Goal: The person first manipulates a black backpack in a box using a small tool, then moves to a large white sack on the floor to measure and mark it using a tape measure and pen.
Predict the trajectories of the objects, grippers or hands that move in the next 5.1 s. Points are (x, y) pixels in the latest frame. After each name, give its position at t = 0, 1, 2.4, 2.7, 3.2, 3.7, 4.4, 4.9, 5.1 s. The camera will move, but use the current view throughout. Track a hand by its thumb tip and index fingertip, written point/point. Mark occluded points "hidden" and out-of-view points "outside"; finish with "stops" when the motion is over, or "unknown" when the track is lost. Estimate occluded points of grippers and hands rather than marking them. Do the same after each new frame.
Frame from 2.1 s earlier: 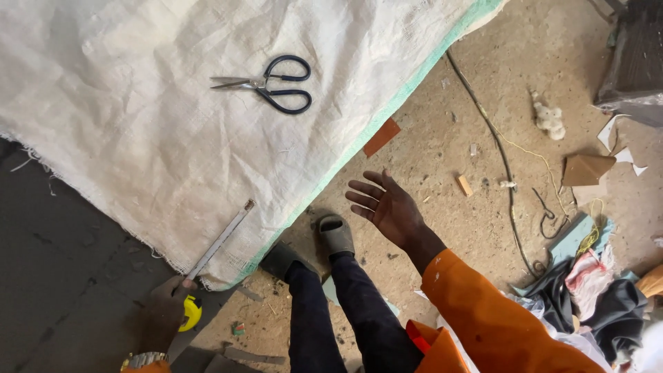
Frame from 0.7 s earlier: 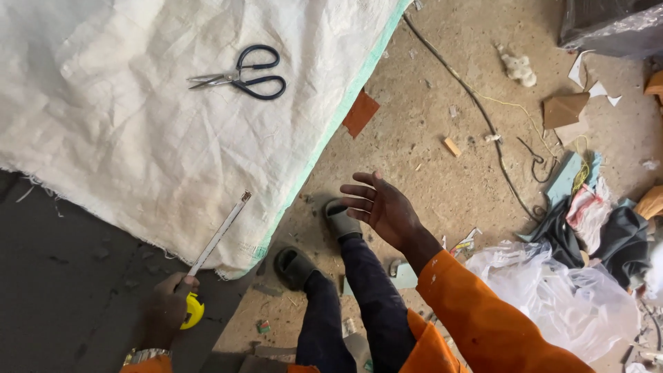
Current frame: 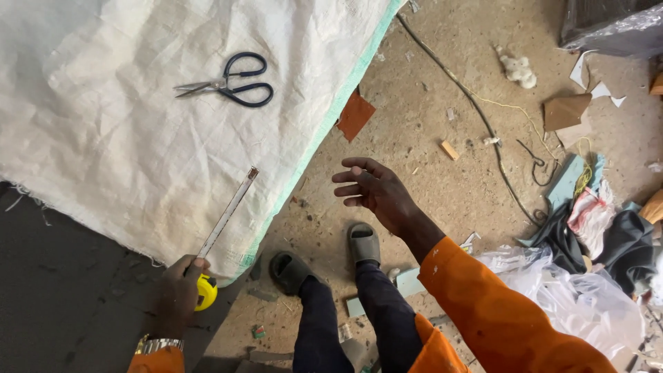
yellow tape measure: (205, 290) (242, 299) (276, 281) (277, 289) (277, 293) (281, 290) (192, 330) (202, 321) (202, 320)
left hand: (197, 260)/(209, 268) (238, 267)/(247, 276) (276, 248)/(282, 257) (277, 255)/(284, 263) (278, 259)/(285, 267) (282, 258)/(287, 262) (197, 297)/(204, 300) (196, 292)/(201, 296) (196, 291)/(201, 293)
right hand: (356, 169)/(342, 164) (381, 183)/(371, 179) (398, 189)/(387, 185) (389, 193)/(379, 190) (381, 196)/(372, 192) (355, 204)/(351, 182) (254, 214)/(258, 215) (248, 216)/(248, 205) (246, 223)/(248, 206)

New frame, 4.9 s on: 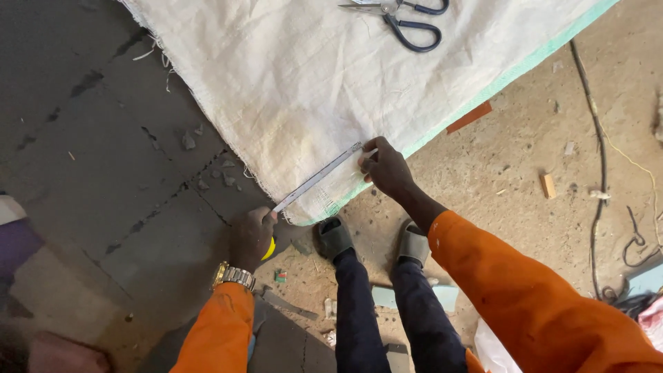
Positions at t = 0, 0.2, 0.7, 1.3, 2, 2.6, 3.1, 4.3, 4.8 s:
right hand: (362, 163)/(363, 152) (361, 170)/(366, 153) (314, 244)/(305, 209) (326, 228)/(328, 200) (338, 232)/(336, 214) (359, 231)/(358, 216) (372, 228)/(368, 214) (398, 226)/(394, 216) (395, 224)/(391, 214)

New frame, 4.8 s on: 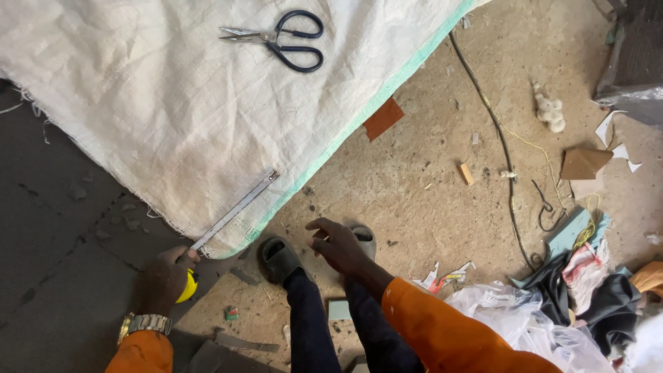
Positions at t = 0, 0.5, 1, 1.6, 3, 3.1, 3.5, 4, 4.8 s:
black-handled scissors: (279, 38) (279, 38) (279, 38) (279, 38) (305, 107) (323, 165) (327, 224) (331, 223) (325, 216)
right hand: (309, 238)/(307, 229) (307, 240)/(305, 232) (305, 244)/(304, 235) (300, 225)/(299, 213) (306, 147)/(305, 132) (316, 195)/(319, 177) (323, 242)/(330, 239) (323, 235)/(332, 236) (323, 230)/(326, 229)

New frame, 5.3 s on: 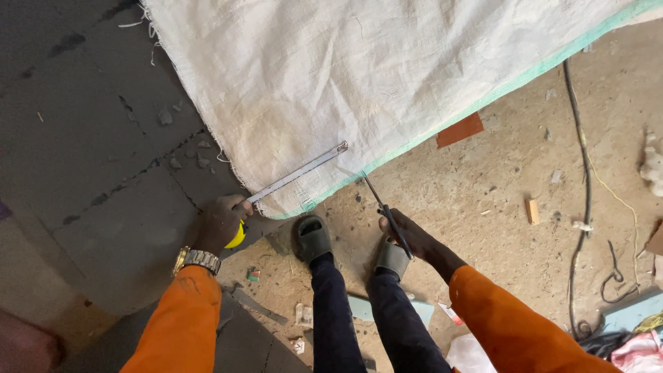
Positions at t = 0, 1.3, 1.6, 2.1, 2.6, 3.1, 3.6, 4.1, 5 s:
black-handled scissors: (386, 212) (396, 222) (389, 216) (386, 206) (384, 204) (378, 192) (374, 183) (373, 181) (366, 169)
right hand: (376, 215)/(379, 223) (382, 226)/(389, 236) (379, 225)/(384, 233) (375, 211)/(378, 221) (373, 216)/(382, 224) (370, 198)/(379, 210) (366, 189)/(375, 202) (364, 188)/(373, 201) (356, 179)/(369, 193)

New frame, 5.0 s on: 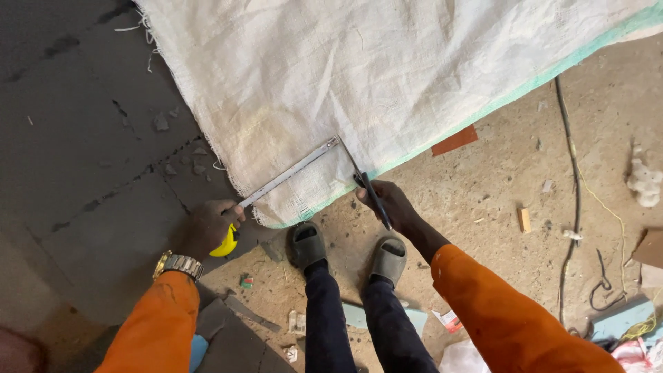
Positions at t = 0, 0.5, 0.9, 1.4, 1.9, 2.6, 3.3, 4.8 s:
yellow tape measure: (225, 240) (206, 222) (208, 223) (208, 222) (184, 208) (147, 94) (129, 59) (101, 35)
black-handled scissors: (364, 181) (358, 171) (358, 173) (356, 175) (402, 166) (407, 37) hidden (403, 28)
left hand: (240, 206)/(243, 215) (223, 188)/(225, 201) (225, 188)/(226, 200) (222, 186)/(224, 196) (197, 169)/(202, 188) (154, 52)/(162, 73) (127, 17)/(133, 24) outside/(126, 10)
right hand: (353, 190)/(365, 204) (350, 177)/(358, 191) (350, 179)/(358, 191) (345, 183)/(355, 191) (386, 195)/(408, 188) (415, 37)/(428, 28) outside outside

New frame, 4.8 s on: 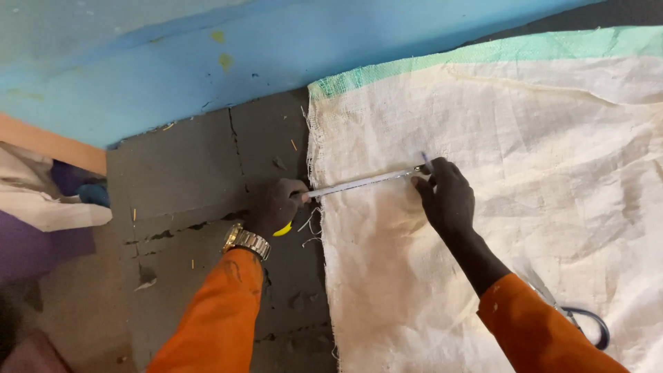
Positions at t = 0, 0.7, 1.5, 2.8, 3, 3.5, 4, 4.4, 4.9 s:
yellow tape measure: (284, 223) (291, 207) (285, 202) (286, 201) (286, 201) (287, 202) (288, 313) (313, 358) outside
blue ballpoint pen: (427, 165) (415, 144) (455, 170) (436, 159) (440, 174) (451, 180) (488, 303) (457, 350) (465, 370)
left hand: (309, 194)/(308, 202) (308, 177)/(301, 186) (311, 171)/(305, 188) (313, 172)/(307, 189) (315, 172)/(306, 189) (315, 172)/(308, 189) (313, 281)/(309, 294) (338, 333)/(328, 343) (334, 342)/(334, 339)
right hand: (413, 181)/(421, 174) (399, 156)/(411, 156) (430, 161)/(430, 163) (426, 159)/(426, 157) (428, 170)/(428, 167) (436, 177)/(437, 174) (471, 293)/(468, 288) (445, 354)/(447, 329) (451, 371)/(454, 346)

